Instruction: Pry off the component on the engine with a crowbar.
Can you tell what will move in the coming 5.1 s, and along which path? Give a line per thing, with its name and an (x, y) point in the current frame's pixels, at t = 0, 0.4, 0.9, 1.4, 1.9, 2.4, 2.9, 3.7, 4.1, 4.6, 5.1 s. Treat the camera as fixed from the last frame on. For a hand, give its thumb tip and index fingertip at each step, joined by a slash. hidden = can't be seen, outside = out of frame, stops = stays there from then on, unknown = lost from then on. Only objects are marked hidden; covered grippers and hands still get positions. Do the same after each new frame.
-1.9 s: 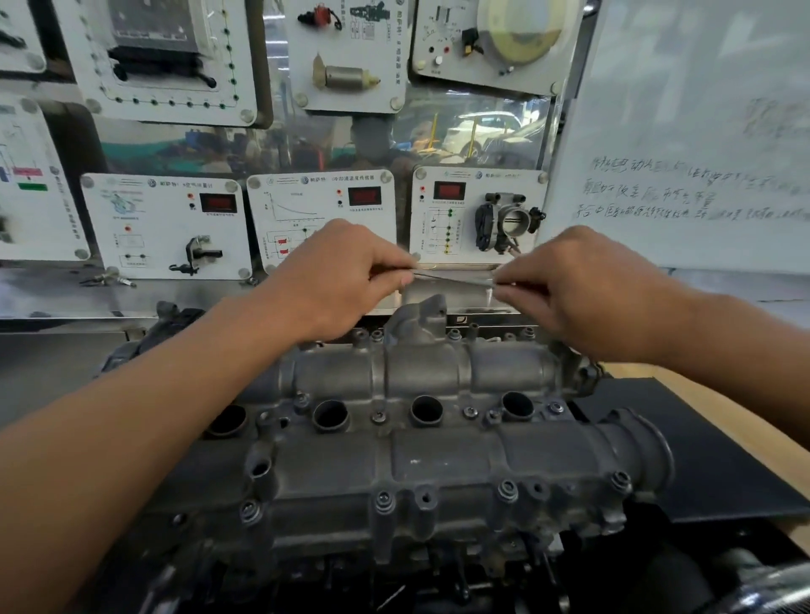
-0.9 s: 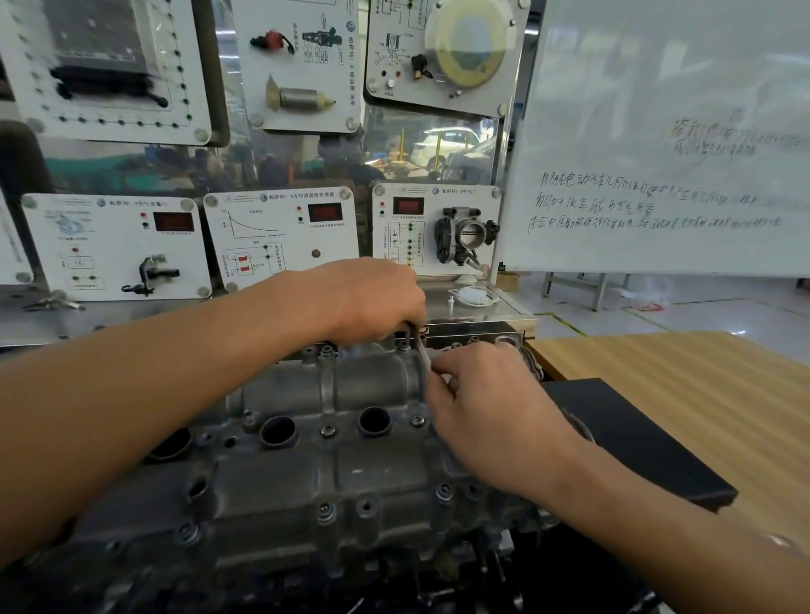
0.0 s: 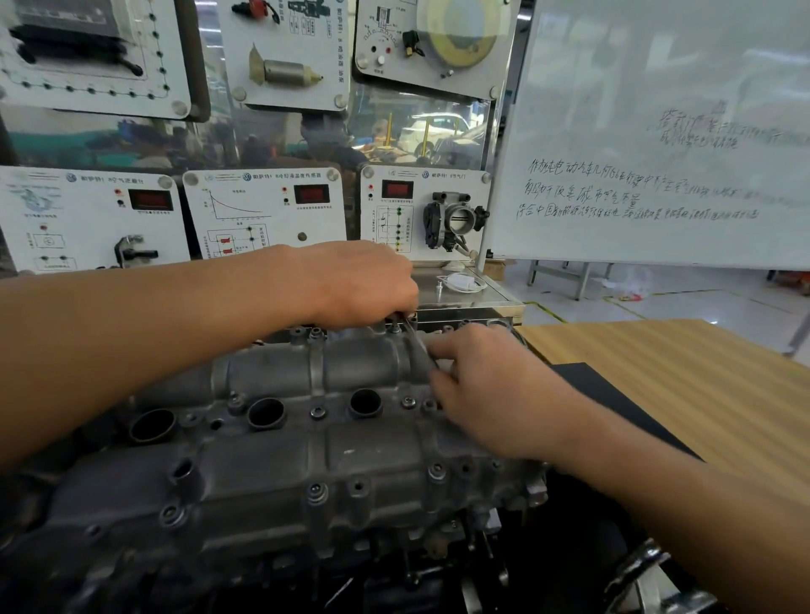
L-shaped metal hex key: (424, 349) (436, 340) (443, 316) (396, 273) (415, 279) (441, 260) (510, 331) (485, 336) (486, 343) (498, 342) (498, 331)
left hand: (390, 298)/(377, 311) (384, 295)/(377, 313) (405, 311)/(383, 323) (397, 298)/(385, 295) (404, 301)/(391, 297) (424, 257)/(414, 263) (481, 307)/(492, 310) (474, 302)/(486, 312) (471, 305)/(486, 311) (468, 310)/(486, 320) (470, 308)/(483, 319)
right hand: (426, 364)/(429, 387) (453, 353)/(474, 379) (472, 321)/(475, 323) (402, 264)/(389, 265) (420, 267)/(418, 269) (458, 266)/(467, 270) (519, 337)/(552, 366) (486, 345)/(513, 371) (486, 354)/(517, 375) (513, 353)/(499, 360) (519, 352)/(517, 364)

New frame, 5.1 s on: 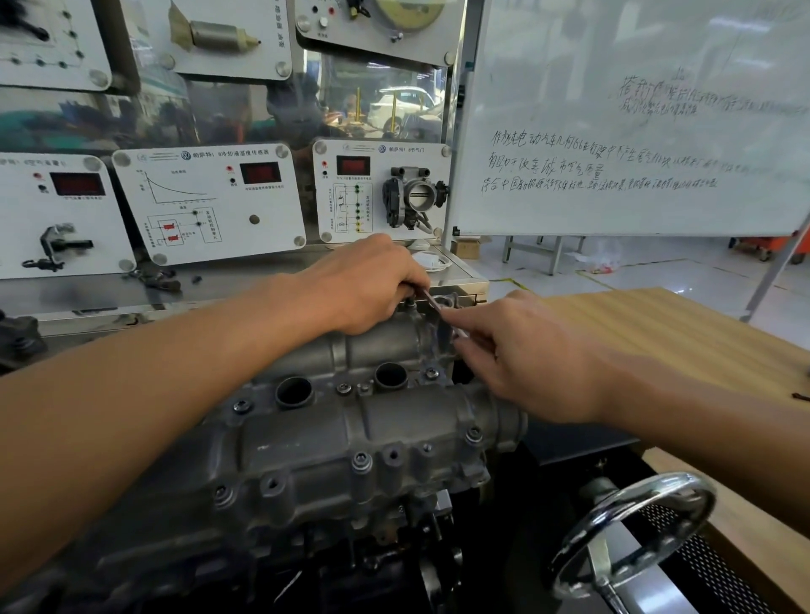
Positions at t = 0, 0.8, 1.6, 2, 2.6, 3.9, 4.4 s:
L-shaped metal hex key: (439, 309) (444, 304) (407, 278) (409, 278) (374, 169) (260, 327) (245, 343)
left hand: (413, 285)/(427, 297) (408, 282)/(427, 291) (422, 284)/(424, 287) (420, 280)/(414, 280) (382, 218)/(381, 217) (247, 292)/(259, 296) (245, 296)/(256, 301)
right hand: (456, 330)/(456, 342) (469, 326)/(458, 326) (371, 266)/(359, 253) (376, 245)/(362, 236) (376, 139)/(388, 139) (227, 335)/(283, 375) (195, 368)/(252, 397)

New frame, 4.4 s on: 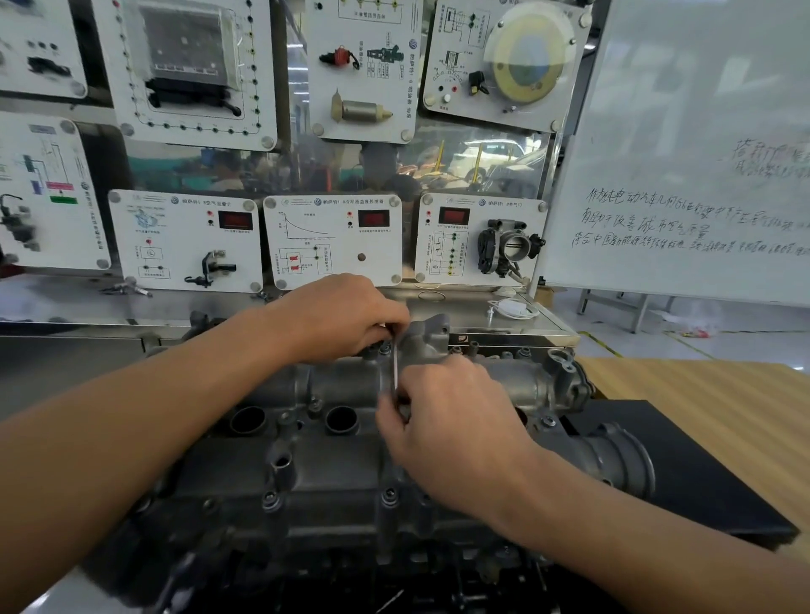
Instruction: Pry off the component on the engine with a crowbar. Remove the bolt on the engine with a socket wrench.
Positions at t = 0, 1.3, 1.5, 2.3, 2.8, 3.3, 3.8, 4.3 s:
L-shaped metal hex key: (396, 370) (442, 297) (517, 300) outside outside outside outside hidden
chrome socket extension bar with bit: hidden hidden hidden outside outside outside outside (694, 288)
left hand: (391, 330)/(398, 335) (402, 294)/(411, 288) (484, 309)/(502, 300) outside outside outside outside (662, 295)/(671, 294)
right hand: (373, 386)/(420, 417) (480, 302)/(502, 329) (541, 300)/(550, 314) outside outside outside outside (714, 244)/(701, 282)

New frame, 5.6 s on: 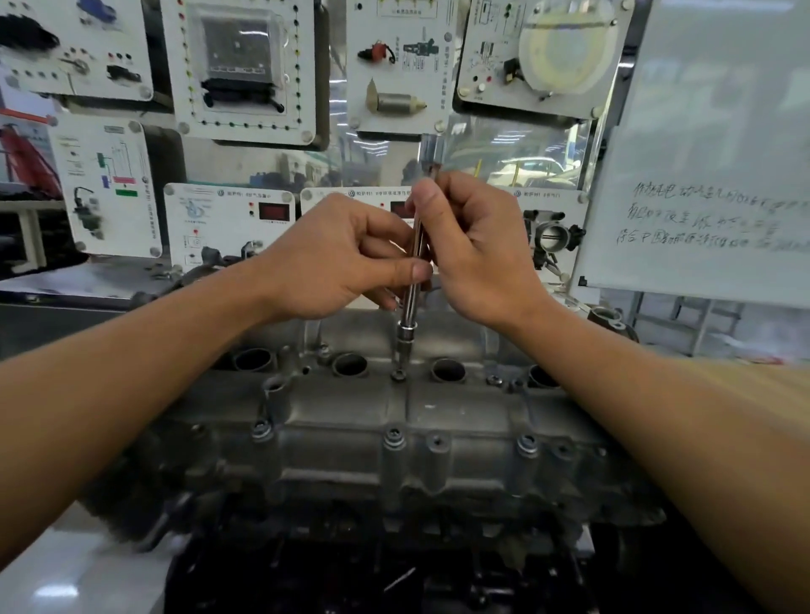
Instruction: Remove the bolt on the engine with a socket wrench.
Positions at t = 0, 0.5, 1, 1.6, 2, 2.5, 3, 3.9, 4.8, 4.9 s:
chrome socket extension bar with bit: (415, 256) (419, 261) (419, 260) (415, 263) (407, 261) (399, 257) (409, 259) stops
left hand: (427, 272)/(434, 260) (428, 278)/(433, 264) (433, 283)/(432, 271) (433, 297)/(428, 269) (433, 282)/(435, 266) (422, 282)/(421, 262) (446, 293)/(414, 285) (418, 284)/(430, 281) (443, 278)/(423, 265) (448, 281)/(435, 265)
right hand: (424, 181)/(419, 219) (434, 182)/(428, 221) (434, 184)/(425, 225) (399, 203)/(410, 223) (393, 207)/(418, 224) (391, 209)/(402, 213) (389, 222)/(416, 244) (402, 207)/(403, 238) (395, 214)/(409, 215) (392, 219)/(417, 224)

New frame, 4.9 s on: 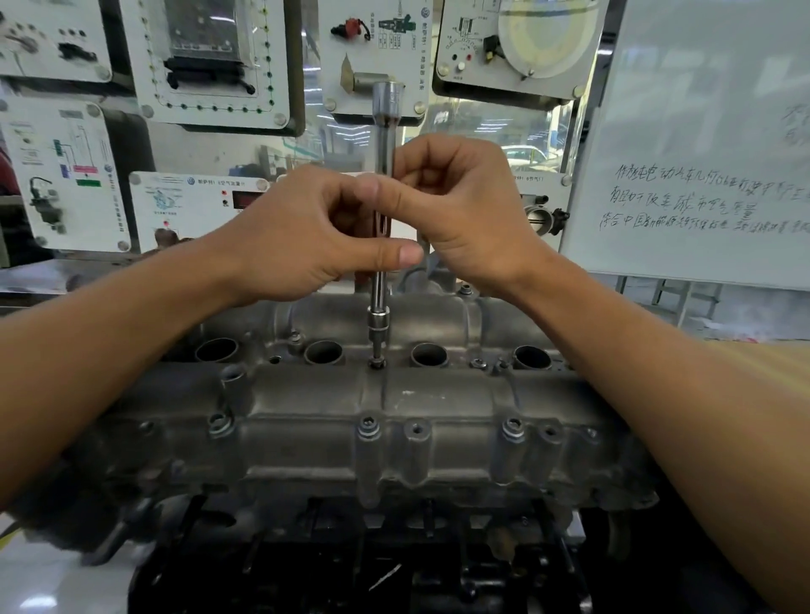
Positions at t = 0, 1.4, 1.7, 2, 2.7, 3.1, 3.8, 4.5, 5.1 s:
left hand: (424, 254)/(411, 240) (393, 267)/(411, 262) (428, 273)/(398, 260) (396, 273)/(408, 267) (399, 263)/(406, 248) (420, 263)/(394, 262) (385, 260)/(411, 240) (431, 270)/(399, 278) (418, 278)/(414, 279)
right hand: (362, 190)/(389, 194) (381, 168)/(367, 190) (370, 189)/(391, 214) (390, 174)/(367, 188) (364, 201)/(386, 186) (359, 213)/(380, 214) (367, 207)/(377, 201) (364, 215)/(372, 216) (376, 175)/(406, 224)

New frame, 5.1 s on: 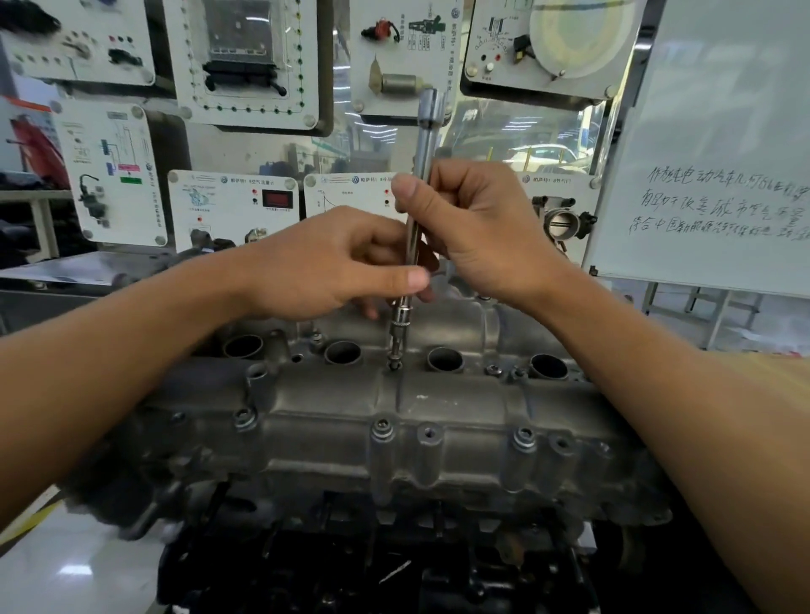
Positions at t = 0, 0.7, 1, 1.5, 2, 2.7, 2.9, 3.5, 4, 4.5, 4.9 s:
chrome socket extension bar with bit: (414, 230) (524, 217) (516, 236) (508, 240) (508, 238) (508, 237) (513, 239) (509, 241) (511, 239) stops
left hand: (436, 284)/(432, 283) (523, 278)/(524, 270) (517, 289)/(520, 282) (508, 295)/(508, 288) (526, 300)/(508, 284) (531, 284)/(521, 267) (510, 285)/(525, 277) (509, 286)/(525, 284) (517, 275)/(523, 271) (513, 290)/(519, 283) (513, 291)/(530, 285)
right hand: (398, 182)/(426, 230) (526, 154)/(515, 208) (515, 174)/(502, 223) (514, 181)/(494, 226) (484, 192)/(515, 218) (487, 201)/(520, 213) (515, 190)/(509, 225) (511, 188)/(504, 227) (507, 189)/(509, 231) (510, 187)/(496, 216) (495, 210)/(496, 218)

